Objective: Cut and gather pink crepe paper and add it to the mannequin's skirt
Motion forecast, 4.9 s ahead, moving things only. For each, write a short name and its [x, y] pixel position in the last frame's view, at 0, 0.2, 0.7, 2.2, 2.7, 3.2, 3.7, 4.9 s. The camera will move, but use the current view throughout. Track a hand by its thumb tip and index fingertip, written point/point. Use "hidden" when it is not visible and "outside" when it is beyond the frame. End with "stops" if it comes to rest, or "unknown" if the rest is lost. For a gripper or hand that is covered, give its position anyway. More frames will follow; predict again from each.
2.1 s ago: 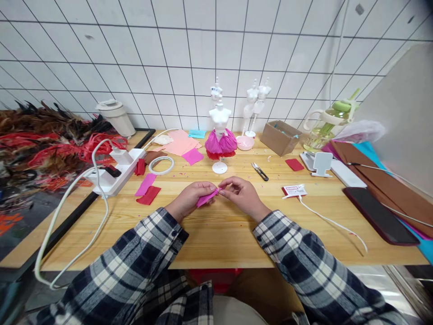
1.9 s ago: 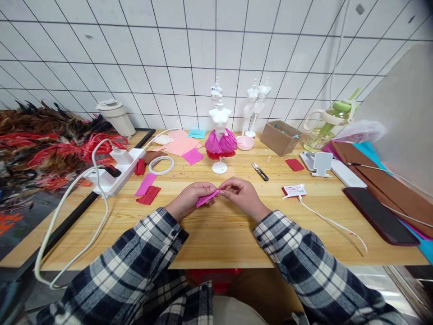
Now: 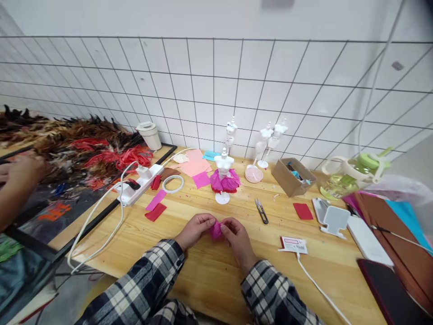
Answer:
gathered pink crepe paper piece: [216, 230] [216, 226] [223, 226] [228, 184] [227, 184] [230, 185] [230, 186] [230, 190]
small white mannequin with pink and red skirt: [224, 177] [224, 177] [224, 177] [229, 180] [229, 180] [232, 183] [232, 184] [225, 183]
left hand: [215, 222]/[216, 226] [220, 231]/[217, 228] [208, 215]/[210, 208] [224, 198]/[223, 198] [224, 197]/[224, 199] [225, 199]/[225, 199] [225, 199]/[226, 202] [223, 202]/[223, 203]
right hand: [221, 224]/[222, 225] [225, 222]/[225, 223] [230, 222]/[230, 221] [228, 178]/[229, 180] [227, 179]/[228, 179] [230, 178]/[245, 161] [232, 178]/[236, 165] [235, 194]/[239, 187]

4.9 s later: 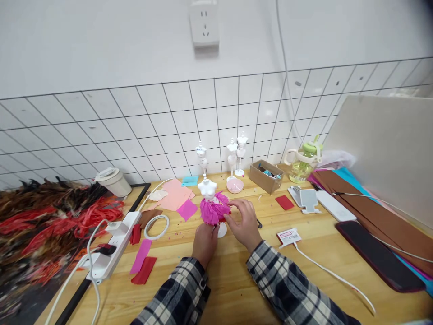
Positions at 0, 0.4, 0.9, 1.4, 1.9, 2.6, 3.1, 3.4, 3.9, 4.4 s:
gathered pink crepe paper piece: [221, 212] [227, 215] [226, 219] [226, 219] [225, 221] [225, 228] [225, 228] [223, 228] [225, 221] [230, 215]
small white mannequin with pink and red skirt: [213, 206] [219, 207] [220, 211] [222, 210] [223, 213] [221, 215] [222, 216] [222, 217] [223, 209] [226, 206]
left hand: [217, 226]/[218, 226] [221, 233]/[223, 235] [220, 232]/[222, 228] [220, 233]/[221, 230] [218, 236]/[219, 234] [219, 236]/[219, 233] [219, 236]/[218, 231] [219, 235]/[218, 227] [221, 234]/[219, 235] [221, 232]/[222, 237]
right hand: [226, 214]/[228, 206] [227, 213]/[231, 207] [234, 213]/[234, 211] [232, 212]/[232, 210] [229, 221]/[233, 220] [231, 223]/[233, 223] [232, 226]/[232, 226] [231, 224]/[231, 223] [230, 221]/[232, 219] [242, 212]/[240, 210]

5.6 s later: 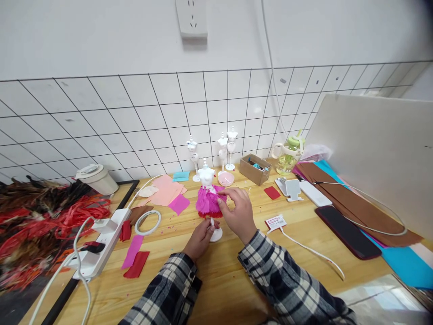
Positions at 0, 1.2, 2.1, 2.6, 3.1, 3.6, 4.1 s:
gathered pink crepe paper piece: [214, 201] [223, 201] [227, 208] [222, 204] [219, 207] stops
small white mannequin with pink and red skirt: [210, 198] [220, 197] [210, 198] [213, 199] [216, 203] stops
left hand: [214, 226]/[218, 227] [211, 222]/[211, 221] [211, 222]/[212, 222] [212, 223]/[215, 226] [214, 224]/[217, 229] stops
right hand: [220, 199]/[219, 194] [231, 192]/[231, 194] [232, 195]/[234, 197] [225, 193]/[226, 195] stops

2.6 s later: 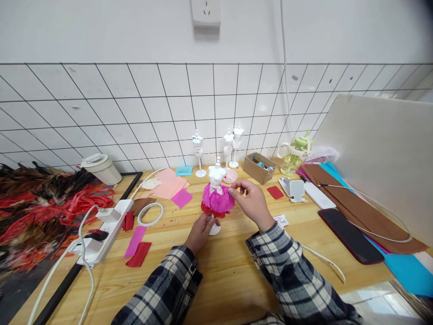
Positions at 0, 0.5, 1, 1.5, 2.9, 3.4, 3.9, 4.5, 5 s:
small white mannequin with pink and red skirt: [216, 195] [220, 199] [220, 199] [221, 200] [205, 187] [216, 191] [209, 196] [210, 188] [210, 188]
pink crepe paper rectangle: [181, 198] [181, 198] [181, 198] [181, 198] [181, 198] [181, 198] [181, 198] [184, 197] [193, 220]
left hand: [215, 218]/[217, 222] [216, 219]/[218, 224] [216, 220]/[217, 227] [216, 220]/[217, 227] [210, 214]/[210, 214] [214, 217]/[212, 214] [212, 210]/[210, 212] [185, 205]/[183, 199] [188, 229]/[191, 226]
right hand: [230, 189]/[231, 191] [228, 190]/[228, 193] [226, 192]/[228, 194] [229, 192]/[228, 193] [225, 214]/[223, 208] [226, 215]/[225, 200] [230, 211]/[235, 195] [229, 212]/[229, 199] [218, 230]/[214, 216]

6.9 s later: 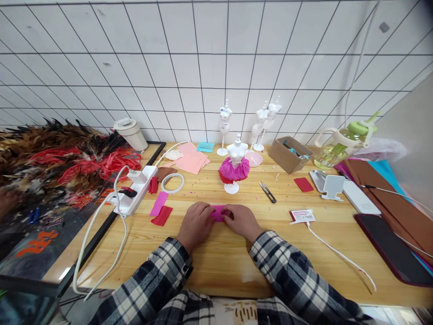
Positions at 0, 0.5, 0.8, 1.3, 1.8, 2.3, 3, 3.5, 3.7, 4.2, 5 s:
left hand: [213, 217]/[216, 213] [218, 222]/[218, 212] [214, 219]/[218, 221] [218, 224]/[219, 222] [217, 221]/[215, 220] [214, 218]/[214, 212] [216, 219]/[218, 220] [217, 222]/[216, 217] [213, 218]/[215, 219] [213, 215]/[211, 215] [212, 216]/[211, 213]
right hand: [224, 217]/[223, 216] [222, 220]/[222, 217] [224, 225]/[218, 218] [225, 222]/[226, 222] [223, 215]/[225, 217] [223, 215]/[224, 214] [230, 211]/[228, 208] [223, 219]/[224, 219] [221, 224]/[222, 218] [224, 217]/[220, 211] [223, 215]/[221, 211]

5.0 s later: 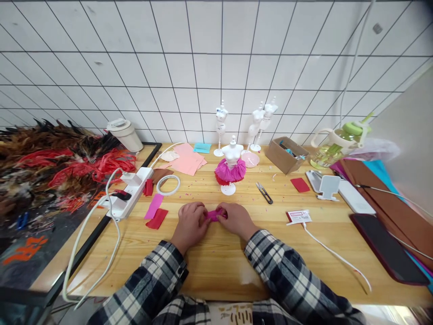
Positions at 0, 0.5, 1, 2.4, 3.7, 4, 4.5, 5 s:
pink crepe paper rectangle: [215, 215] [218, 215] [214, 215] [218, 218] [213, 200] [211, 203] [204, 200] [209, 202]
black thread snips: [265, 193] [265, 193] [265, 193] [265, 193] [261, 188] [265, 188] [222, 213] [221, 214]
left hand: [209, 219]/[207, 215] [213, 222]/[215, 224] [210, 220]/[211, 222] [215, 223]/[219, 223] [221, 204]/[221, 204] [217, 207]/[217, 205] [211, 202]/[210, 200] [216, 205]/[216, 203]
right hand: [219, 217]/[217, 213] [221, 216]/[220, 210] [219, 222]/[217, 219] [225, 217]/[223, 211] [263, 188]/[264, 186] [267, 191]/[267, 191] [223, 212]/[221, 220] [221, 213]/[219, 219]

